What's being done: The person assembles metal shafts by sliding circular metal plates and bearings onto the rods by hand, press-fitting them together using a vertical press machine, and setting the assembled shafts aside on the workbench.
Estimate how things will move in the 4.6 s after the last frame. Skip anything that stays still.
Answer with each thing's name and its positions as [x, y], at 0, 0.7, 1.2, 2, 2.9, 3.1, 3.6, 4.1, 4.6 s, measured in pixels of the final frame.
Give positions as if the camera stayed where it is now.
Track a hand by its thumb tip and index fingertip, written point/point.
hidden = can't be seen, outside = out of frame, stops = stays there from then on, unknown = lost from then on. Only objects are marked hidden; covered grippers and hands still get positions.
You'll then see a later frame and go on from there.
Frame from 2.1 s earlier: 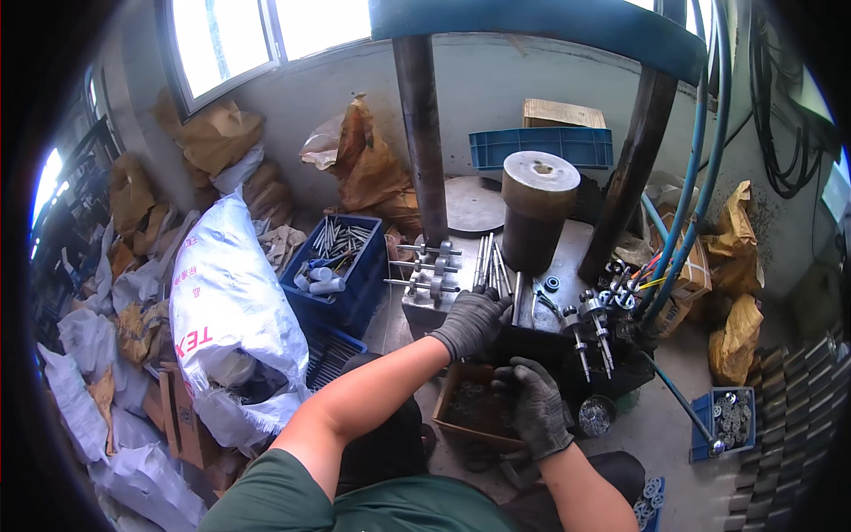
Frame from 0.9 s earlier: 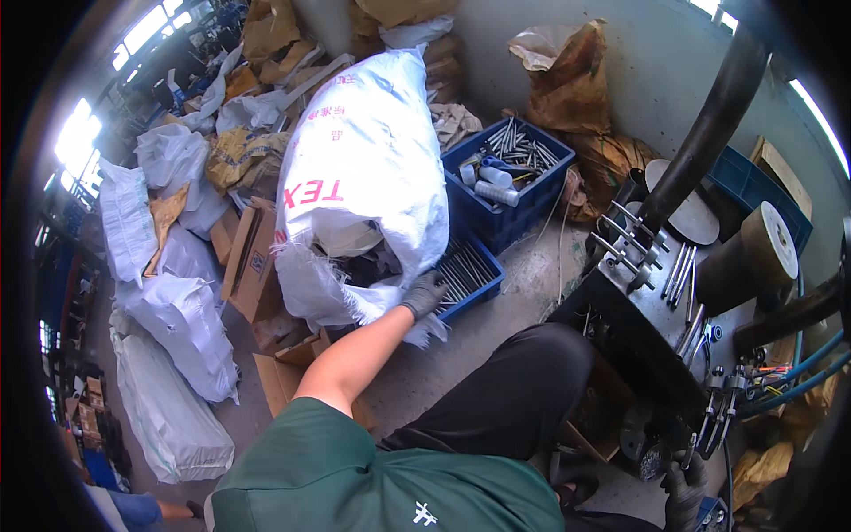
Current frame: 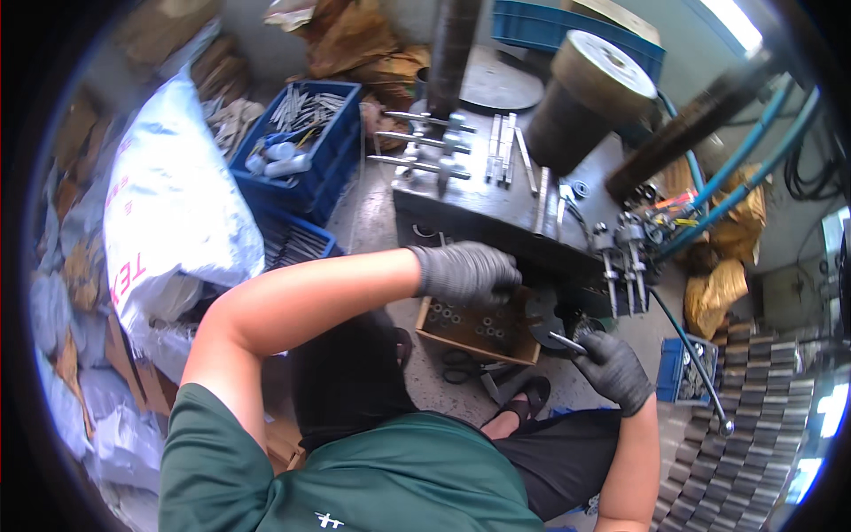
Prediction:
stepped steel shaft: [570, 344] [583, 357] [587, 363] [585, 363] [585, 365] [582, 365] [587, 365] [585, 364] [571, 339]
left hand: [498, 300]/[506, 290] [501, 335]/[506, 320] [465, 321]/[466, 317] [495, 334]/[495, 324] [499, 340]/[504, 325] [496, 339]/[499, 326] [479, 322]/[477, 318] [501, 336]/[495, 327] [480, 306]/[497, 293]
right hand: [577, 360]/[579, 347] [596, 373]/[597, 363] [598, 379]/[601, 374] [596, 382]/[599, 367] [596, 382]/[598, 370] [594, 382]/[594, 369] [598, 384]/[598, 373] [596, 382]/[596, 374] [584, 360]/[582, 346]

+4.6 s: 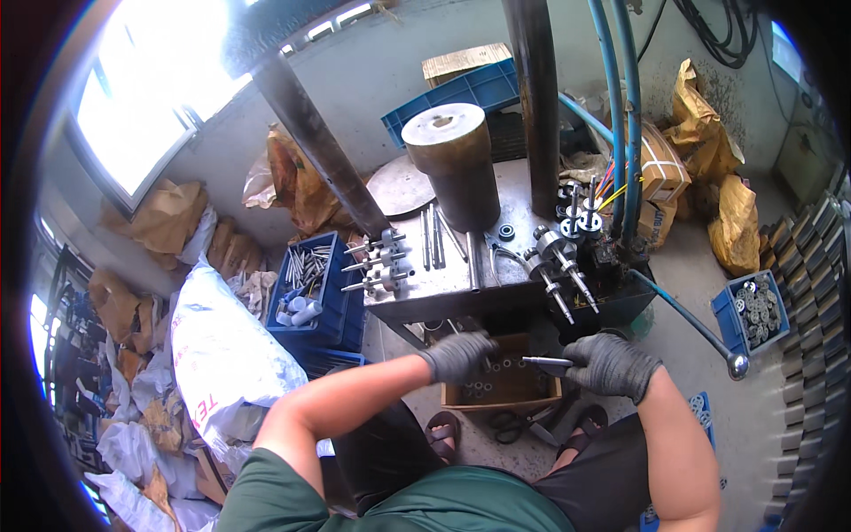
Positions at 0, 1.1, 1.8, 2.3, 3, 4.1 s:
stepped steel shaft: [551, 362] [532, 325] [533, 366] [554, 366] [562, 364] [538, 373]
small metal ring: hidden [473, 276] [519, 360] [531, 360] [549, 359] [524, 367]
left hand: [480, 368]/[490, 351] [475, 286]/[474, 268] [518, 373]/[524, 350] [537, 375]/[542, 354] [544, 372]/[547, 357] [527, 381]/[530, 362]
right hand: [570, 376]/[569, 364] [543, 349]/[546, 338] [541, 381]/[547, 372] [569, 377]/[568, 374] [573, 377]/[572, 360] [558, 385]/[557, 373]

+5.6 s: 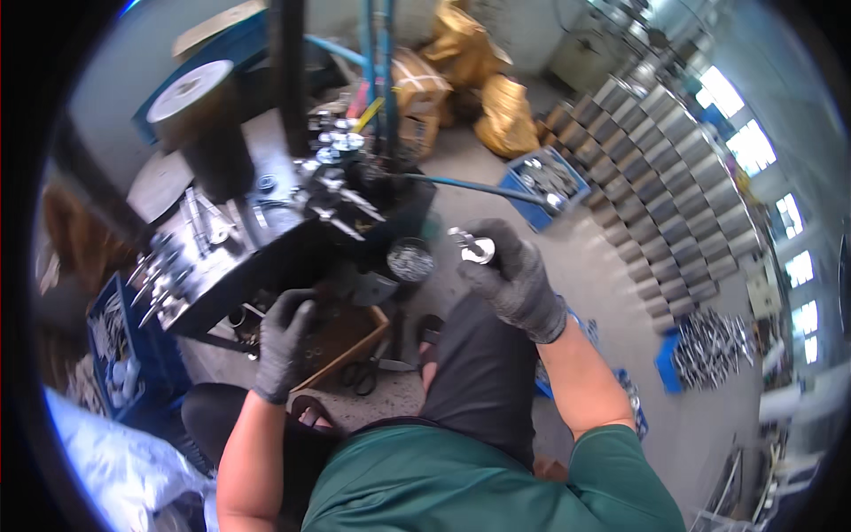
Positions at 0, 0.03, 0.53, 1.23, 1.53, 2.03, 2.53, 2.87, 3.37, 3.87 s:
stepped steel shaft: [468, 242] [501, 247] [557, 344] hidden hidden hidden hidden [594, 318] [321, 260] [320, 258]
small metal ring: [461, 237] [496, 241] hidden hidden hidden hidden hidden hidden [322, 264] [322, 260]
round slotted metal plate: hidden hidden hidden hidden hidden hidden hidden [607, 289] [279, 219] [253, 57]
left hand: [318, 303]/[323, 295] [319, 308]/[321, 299] [340, 327]/[343, 321] [327, 342]/[329, 338] [328, 346]/[328, 342] [342, 347]/[339, 341] [372, 357]/[365, 345] [393, 352]/[390, 333] [356, 291]/[355, 267] [349, 290]/[352, 276]
right hand: [465, 271]/[466, 235] [490, 266]/[495, 234] [553, 342]/[555, 338] [520, 338]/[521, 336] [520, 341]/[522, 342] [527, 335]/[528, 336] [569, 345]/[560, 340] [609, 309]/[585, 269] [273, 234]/[277, 198] [248, 68]/[263, 34]

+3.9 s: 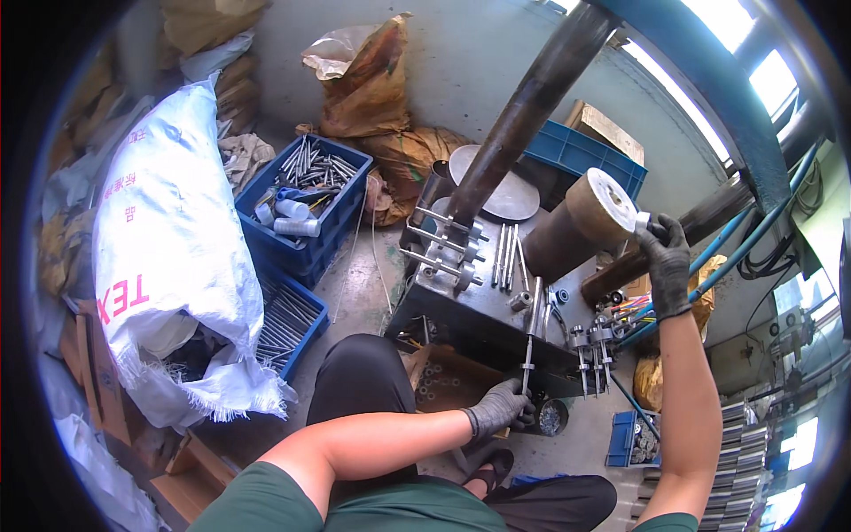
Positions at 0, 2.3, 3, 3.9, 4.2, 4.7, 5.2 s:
stepped steel shaft: [528, 363] hidden hidden hidden hidden [524, 363] [608, 166]
round slotted metal plate: [641, 223] hidden hidden hidden [623, 200] stops
steel pressing tube: [536, 305] hidden hidden hidden hidden [493, 314] [582, 89]
blue press lever with ball knob: [638, 410] hidden hidden hidden hidden [667, 394] [656, 382]
left hand: [526, 401]/[532, 393] [639, 531]/[662, 502] [504, 436]/[522, 421] [504, 411]/[521, 395] [494, 410]/[507, 396] [527, 370]/[532, 344] [611, 152]/[616, 137]
right hand: [637, 231]/[654, 214] [585, 454]/[596, 437] [595, 451]/[593, 443] [677, 430]/[677, 426] [659, 431]/[668, 411] [719, 376]/[729, 367] [708, 353]/[713, 350]

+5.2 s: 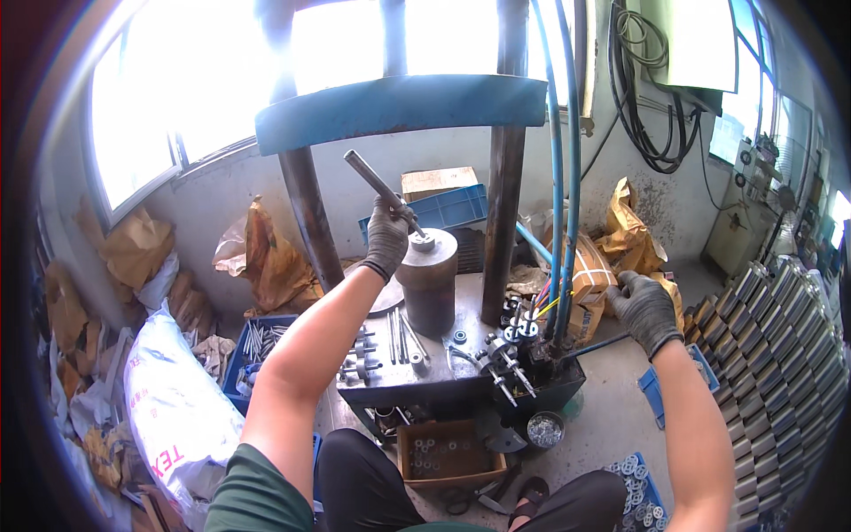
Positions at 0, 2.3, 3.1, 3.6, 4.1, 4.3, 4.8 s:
stepped steel shaft: [412, 222] hidden [421, 208] [422, 213] [427, 211] [417, 213] [419, 214]
steel pressing tube: [372, 178] hidden [416, 158] [416, 165] [421, 160] [411, 160] [413, 163]
blue press lever with ball knob: [598, 344] hidden [587, 403] [587, 393] [609, 337] [587, 368] [585, 394]
right hand: [610, 288]/[623, 278] [542, 366]/[546, 356] [597, 463]/[599, 460] [605, 435]/[607, 433] [636, 273]/[637, 257] [624, 354]/[621, 331] [603, 441]/[602, 435]

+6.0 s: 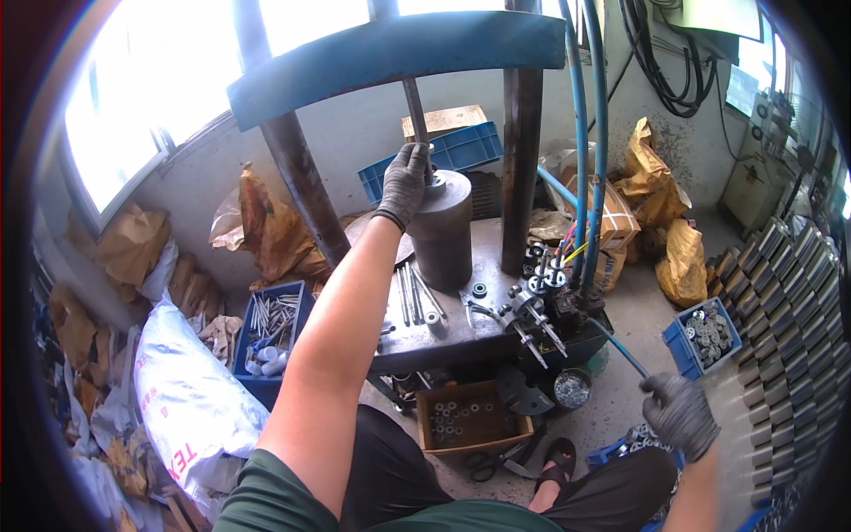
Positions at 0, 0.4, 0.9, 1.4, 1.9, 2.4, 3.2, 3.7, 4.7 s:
stepped steel shaft: [428, 172] [434, 172] [431, 175] hidden hidden hidden hidden hidden [492, 389]
round slotted metal plate: [435, 185] [435, 185] [435, 185] [435, 185] [435, 185] [435, 185] [435, 185] [460, 270] [501, 420]
steel pressing tube: [416, 113] [424, 109] [420, 112] [421, 120] [423, 122] [423, 124] [418, 119] [459, 232] [453, 315]
blue press lever with ball knob: [622, 350] [642, 298] [623, 367] [623, 361] [625, 356] [622, 352] [633, 279] [642, 287] [635, 343]
left hand: [423, 143]/[431, 152] [428, 142]/[436, 152] [425, 144]/[434, 153] [426, 148]/[433, 157] [430, 153]/[433, 160] [428, 153]/[433, 159] [428, 147]/[431, 148] [470, 254]/[480, 245] [488, 373]/[504, 383]
right hand: [651, 397]/[647, 390] [680, 220]/[680, 209] [634, 432]/[635, 427] [639, 422]/[635, 414] [644, 414]/[640, 405] [648, 402]/[642, 391] [657, 187]/[657, 184] [670, 208]/[672, 208] [518, 410]/[495, 419]

